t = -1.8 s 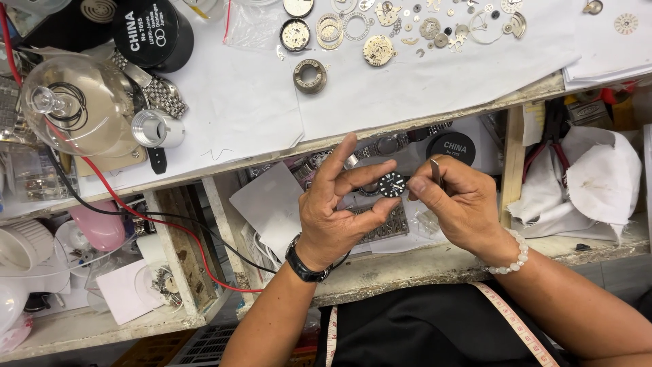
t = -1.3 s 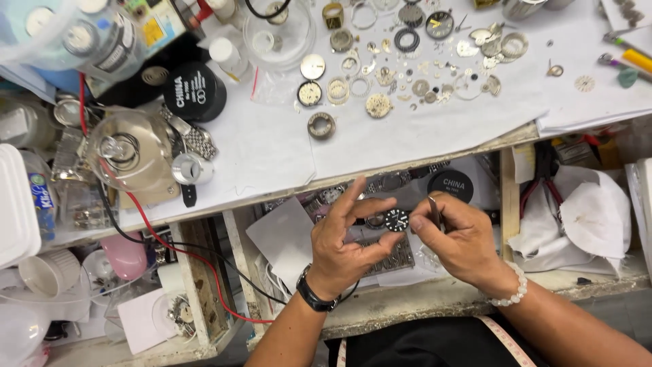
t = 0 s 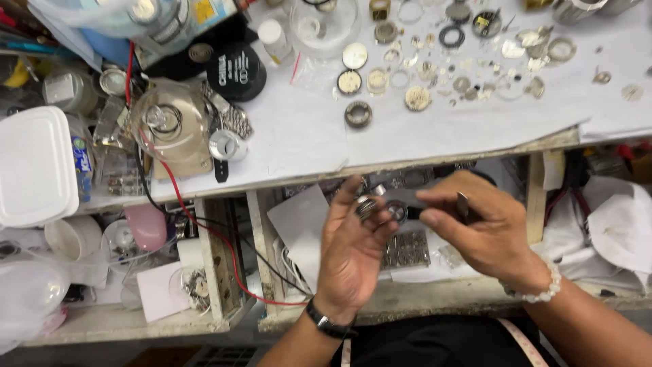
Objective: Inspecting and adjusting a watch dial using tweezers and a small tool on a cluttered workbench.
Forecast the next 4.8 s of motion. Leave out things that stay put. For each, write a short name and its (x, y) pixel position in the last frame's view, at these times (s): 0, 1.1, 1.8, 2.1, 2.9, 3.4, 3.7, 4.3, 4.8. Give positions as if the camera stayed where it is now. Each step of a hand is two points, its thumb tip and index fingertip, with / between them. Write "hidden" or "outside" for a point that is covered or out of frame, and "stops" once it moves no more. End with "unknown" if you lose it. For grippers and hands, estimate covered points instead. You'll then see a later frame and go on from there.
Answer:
watch movement with black dial: (367, 208) (421, 223) (419, 227) (417, 227) (424, 231) (420, 241) (417, 239) (418, 240) (411, 231)
steel tweezers: (463, 206) (461, 208) (461, 211) (452, 215) (453, 218) (454, 211) (452, 210) (452, 213) (459, 196)
left hand: (361, 216)/(359, 179) (407, 220)/(422, 208) (405, 220)/(423, 216) (405, 223)/(418, 214) (411, 229)/(424, 215) (411, 230)/(423, 217) (409, 228)/(421, 214) (408, 228)/(421, 215) (399, 221)/(414, 207)
right hand: (423, 216)/(421, 195) (429, 232)/(430, 199) (434, 226)/(431, 205) (420, 260)/(425, 193) (419, 253)/(428, 204) (436, 226)/(433, 231) (435, 231)/(431, 231) (435, 225)/(431, 236) (439, 209)/(430, 208)

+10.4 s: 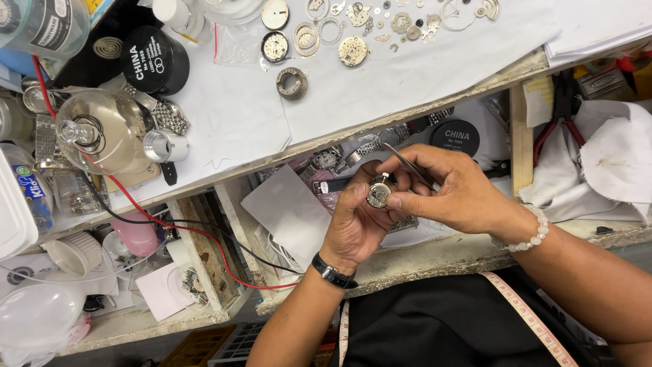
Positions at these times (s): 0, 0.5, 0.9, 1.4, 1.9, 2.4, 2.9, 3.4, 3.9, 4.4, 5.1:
watch movement with black dial: (379, 195) (380, 195) (379, 194) (383, 182) (388, 184) (392, 161) (388, 164) (388, 167) stops
steel tweezers: (411, 167) (413, 168) (413, 166) (421, 168) (426, 163) (454, 195) (424, 204) (412, 227) (410, 225) stops
left hand: (367, 179)/(388, 161) (369, 180)/(389, 160) (365, 185)/(381, 166) (366, 187)/(376, 158) (373, 189)/(384, 159) (380, 169)/(394, 135) (379, 173)/(388, 140) (383, 183)/(387, 150) (379, 180)/(380, 148) (380, 180)/(379, 149) (380, 183)/(376, 155)
right hand: (391, 200)/(385, 171) (391, 202)/(385, 172) (391, 199)/(385, 170) (389, 212)/(386, 155) (399, 193)/(394, 151) (411, 203)/(424, 157) (391, 208)/(394, 169) (386, 218)/(384, 188) (388, 216)/(382, 185) stops

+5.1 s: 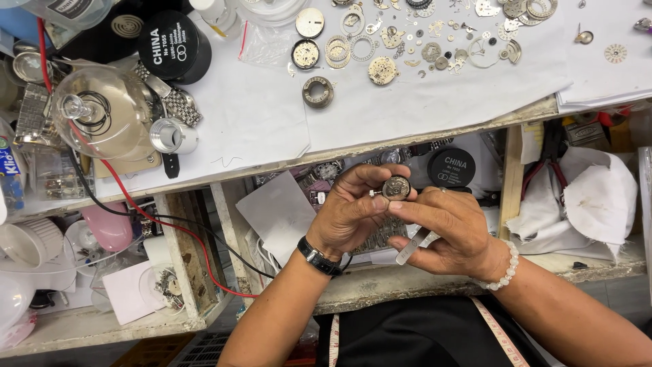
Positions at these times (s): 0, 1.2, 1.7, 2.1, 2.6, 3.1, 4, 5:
watch movement with black dial: (395, 189) (397, 200) (402, 211) (403, 210) (399, 191) (399, 198) (395, 200) (395, 179)
steel tweezers: (415, 244) outside (532, 17) (427, 91) (462, 198) (447, 180) (441, 187) (617, 163)
shiny steel movement holder: outside outside (581, 43) (415, 110) stops
left hand: (388, 203)/(387, 175) (386, 209)/(392, 184) (392, 219)/(401, 193) (389, 216)/(407, 187) (385, 183)/(407, 168) (391, 181)/(400, 182) (390, 184)/(397, 187) (409, 185)/(361, 139)
right hand: (391, 234)/(391, 207) outside (558, 77)/(592, 21) (406, 153)/(430, 82) (433, 188)/(431, 166) (418, 188)/(414, 177) (408, 198)/(408, 186) (649, 172)/(625, 152)

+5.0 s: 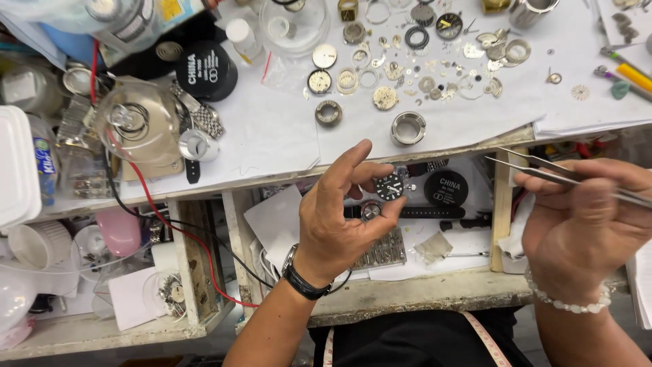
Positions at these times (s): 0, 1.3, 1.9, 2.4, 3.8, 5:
watch movement with black dial: (389, 187) (420, 100) (405, 107) (404, 108) (408, 111) (409, 121)
steel tweezers: (576, 179) (478, 97) (460, 108) (464, 111) (464, 113) (468, 117)
left hand: (401, 195)/(361, 149) (429, 123)/(372, 48) (416, 120)/(358, 40) (412, 117)/(364, 40) (420, 124)/(355, 33) (423, 133)/(378, 41)
right hand: (598, 185)/(584, 172) (450, 93)/(443, 99) (433, 106)/(425, 109) (423, 120)/(427, 99) (428, 116)/(424, 101) (428, 133)/(429, 114)

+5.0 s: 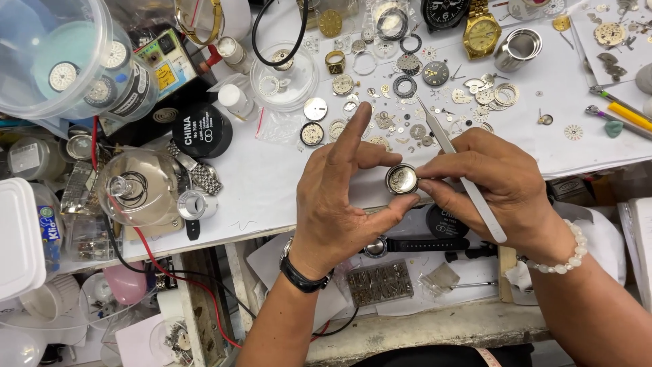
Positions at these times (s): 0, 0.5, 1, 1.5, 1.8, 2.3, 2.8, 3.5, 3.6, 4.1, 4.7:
watch movement with black dial: (401, 179) (401, 176) (401, 177) (400, 177) (401, 177) (401, 177) (395, 181) (386, 210) (383, 206) (387, 206) (364, 194)
steel tweezers: (461, 171) (466, 169) (464, 168) (461, 170) (460, 170) (461, 171) (459, 169) (587, 56) (584, 53) outside (469, 212)
shiny steel movement holder: (401, 183) (401, 183) (401, 183) (401, 183) (401, 183) (401, 183) (401, 183) (565, 65) (558, 60) (554, 56) (554, 56)
small grey metal cylinder: hidden hidden hidden hidden hidden hidden hidden outside outside outside (419, 177)
left hand: (417, 189)/(362, 116) (414, 187)/(356, 110) (413, 185)/(361, 109) (414, 187)/(363, 111) (415, 187)/(365, 111) (410, 190)/(369, 110) (407, 196)/(337, 118) (397, 225)/(358, 172) (392, 222)/(354, 171) (395, 218)/(355, 167) (380, 215)/(325, 151)
right hand: (422, 186)/(421, 169) (429, 193)/(424, 163) (427, 187)/(425, 167) (424, 187)/(425, 168) (423, 185)/(423, 166) (422, 185)/(426, 166) (405, 202)/(425, 159) (536, 75)/(564, 50) (529, 73)/(557, 50) outside (408, 188)/(411, 169)

